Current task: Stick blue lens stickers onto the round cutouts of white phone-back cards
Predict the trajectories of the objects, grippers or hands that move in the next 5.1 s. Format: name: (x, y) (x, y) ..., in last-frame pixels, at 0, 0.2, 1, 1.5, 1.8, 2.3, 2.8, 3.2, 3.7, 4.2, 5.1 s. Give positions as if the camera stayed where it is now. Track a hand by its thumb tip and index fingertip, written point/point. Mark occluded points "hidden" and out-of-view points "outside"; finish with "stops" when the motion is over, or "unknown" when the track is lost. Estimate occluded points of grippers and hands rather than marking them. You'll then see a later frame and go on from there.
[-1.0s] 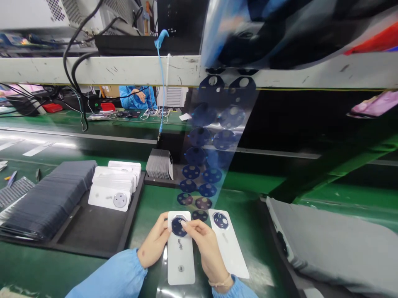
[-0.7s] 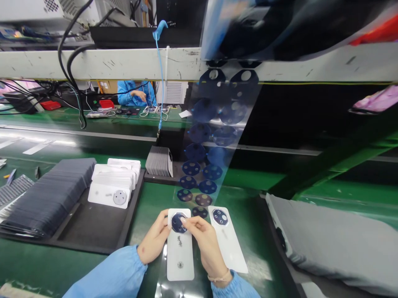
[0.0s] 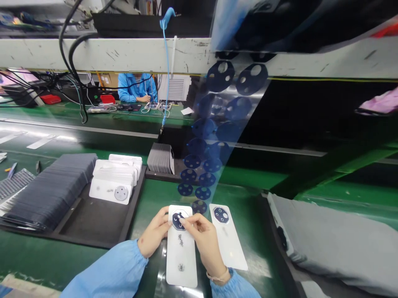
white phone-back card: (181, 246) (181, 247) (181, 240) (180, 234) (180, 235) (181, 233) (180, 237) (180, 242) (183, 250) (191, 245) (218, 242)
round blue lens sticker: (179, 221) (179, 221) (178, 216) (178, 212) (178, 213) (179, 215) (178, 217) (177, 217) (184, 227) (193, 219) (214, 214)
left hand: (178, 219)/(179, 209) (177, 219)/(179, 209) (180, 223)/(174, 209) (177, 221)/(171, 207) (178, 223)/(170, 209) (180, 225)/(174, 213) (182, 225)/(175, 212) (176, 217)/(173, 214) (182, 227)/(182, 226) (174, 217)/(177, 211) (114, 196)/(111, 190)
right hand: (181, 219)/(185, 225) (182, 220)/(186, 226) (182, 222)/(183, 216) (181, 221)/(196, 200) (182, 221)/(186, 201) (178, 223)/(177, 213) (179, 223)/(175, 216) (181, 218)/(175, 218) (177, 220)/(178, 219) (195, 209)/(189, 210) (239, 205)/(239, 199)

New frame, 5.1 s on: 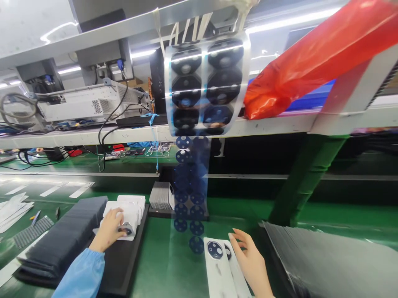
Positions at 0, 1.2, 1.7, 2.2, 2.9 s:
white phone-back card: (118, 230) (157, 264) (168, 271) (168, 267) (147, 230)
round blue lens sticker: (197, 245) (195, 250) (195, 251) (192, 250) (195, 254)
clear strip of blue stickers: (190, 190) (188, 182) stops
left hand: (123, 233)/(121, 227) (171, 247)/(169, 244) (177, 248)/(174, 255) (174, 241)/(172, 249) (141, 223)/(140, 221)
right hand: (230, 234)/(233, 230) (189, 253)/(190, 235) (194, 247)/(193, 241) (197, 248)/(191, 244) (195, 249)/(202, 251)

